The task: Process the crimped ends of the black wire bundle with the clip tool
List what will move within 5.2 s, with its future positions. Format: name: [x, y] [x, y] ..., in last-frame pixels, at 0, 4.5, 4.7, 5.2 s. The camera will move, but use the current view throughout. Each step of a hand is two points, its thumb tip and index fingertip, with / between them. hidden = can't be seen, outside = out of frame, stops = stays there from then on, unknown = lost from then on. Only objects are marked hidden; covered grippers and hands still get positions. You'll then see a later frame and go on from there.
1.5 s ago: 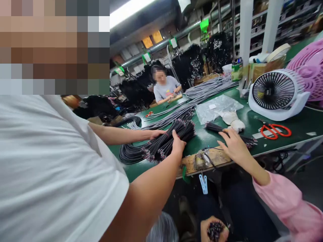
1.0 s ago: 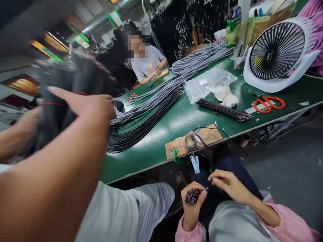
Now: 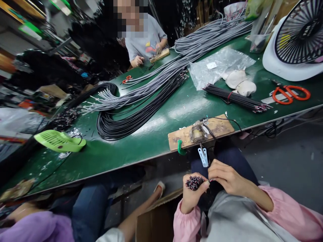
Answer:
black wire bundle with exposed ends: [194, 184] [200, 178] [197, 182] [198, 184]
left hand: [209, 182]/[208, 184] [209, 175]/[206, 174] [207, 176]/[207, 179] [212, 180]/[212, 184]
right hand: [213, 179]/[208, 183] [212, 179]/[212, 175] [214, 180]/[212, 182] [213, 178]/[211, 178]

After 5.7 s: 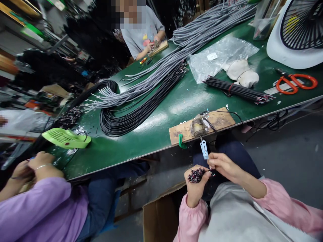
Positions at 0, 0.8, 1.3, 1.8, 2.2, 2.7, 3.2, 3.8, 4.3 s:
black wire bundle with exposed ends: [196, 176] [194, 169] [197, 174] [199, 177] [194, 174] [199, 172] [201, 174] [200, 178] [199, 177]
left hand: [210, 171]/[210, 173] [206, 162]/[206, 166] [211, 170]/[210, 174] [214, 174]/[213, 174] [208, 169]/[208, 171] [210, 169]/[209, 172] [214, 172]/[210, 173] [211, 172]/[211, 175] [212, 171]/[212, 176]
right hand: [208, 160]/[211, 165] [209, 138]/[203, 149] [214, 167]/[208, 166] [213, 164]/[214, 168] [206, 143]/[208, 154] [215, 172]/[216, 178] [214, 167]/[213, 170] [214, 168]/[215, 173] [214, 167]/[211, 169]

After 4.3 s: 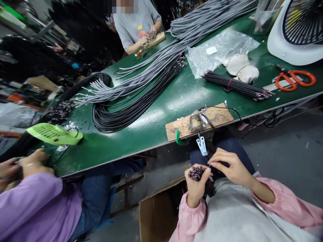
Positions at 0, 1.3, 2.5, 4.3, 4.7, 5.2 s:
black wire bundle with exposed ends: [196, 173] [195, 173] [190, 171] [194, 169] [196, 175] [195, 173]
left hand: [209, 168]/[209, 173] [206, 165]/[205, 165] [204, 165]/[204, 166] [204, 166]/[201, 165] [208, 171]/[205, 172] [206, 169]/[203, 171]
right hand: [212, 163]/[209, 165] [212, 160]/[209, 161] [202, 139]/[202, 148] unknown

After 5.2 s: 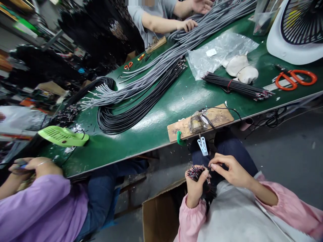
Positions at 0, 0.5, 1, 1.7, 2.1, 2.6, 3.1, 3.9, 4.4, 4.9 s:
black wire bundle with exposed ends: [196, 173] [196, 172] [192, 171] [192, 165] [197, 170] [198, 172] [196, 170] [197, 170] [196, 173] [193, 172]
left hand: [207, 170]/[205, 171] [208, 171]/[207, 171] [206, 166]/[205, 167] [204, 159]/[205, 162] [209, 167]/[208, 169] [212, 172]/[208, 172] [209, 170]/[206, 170] [208, 167]/[208, 168] [211, 170]/[210, 171] [207, 165]/[206, 169]
right hand: [212, 166]/[210, 168] [209, 166]/[209, 169] [206, 143]/[204, 152] [210, 138]/[205, 149] [210, 160]/[210, 162] [214, 164]/[211, 165] [211, 164]/[210, 168] [209, 164]/[211, 167] [211, 156]/[212, 159] [210, 145]/[205, 155]

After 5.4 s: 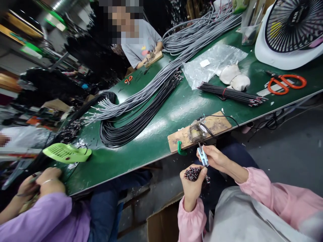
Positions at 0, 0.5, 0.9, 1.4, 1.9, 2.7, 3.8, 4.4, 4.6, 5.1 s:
black wire bundle with exposed ends: [193, 174] [195, 177] [202, 179] [201, 182] [199, 183] [195, 179] [194, 177] [194, 178] [199, 179] [198, 180]
left hand: [205, 168]/[205, 170] [208, 173]/[208, 178] [216, 179]/[212, 179] [213, 180]/[210, 181] [213, 179]/[210, 180] [209, 175]/[207, 175] [207, 171]/[206, 171] [208, 173]/[209, 178] [211, 176]/[211, 181] [210, 177]/[210, 177]
right hand: [202, 146]/[199, 156] [210, 160]/[210, 163] [208, 172]/[211, 176] [214, 175]/[212, 178] [209, 163]/[209, 169] [208, 172]/[209, 172] [203, 147]/[199, 156] [211, 160]/[211, 163] [211, 175]/[208, 173] [210, 171]/[212, 175]

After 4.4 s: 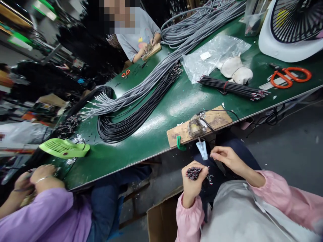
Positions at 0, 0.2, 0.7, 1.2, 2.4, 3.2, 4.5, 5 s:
left hand: [207, 168]/[208, 172] [211, 171]/[210, 176] [210, 171]/[209, 172] [208, 170]/[206, 171] [214, 172]/[209, 173] [212, 172]/[210, 175] [205, 163]/[205, 164] [208, 168]/[208, 173]
right hand: [211, 155]/[210, 158] [210, 170]/[208, 168] [209, 166]/[211, 169] [205, 146]/[204, 154] [207, 172]/[205, 171] [211, 167]/[209, 170] [203, 142]/[199, 152] [211, 158]/[211, 160]

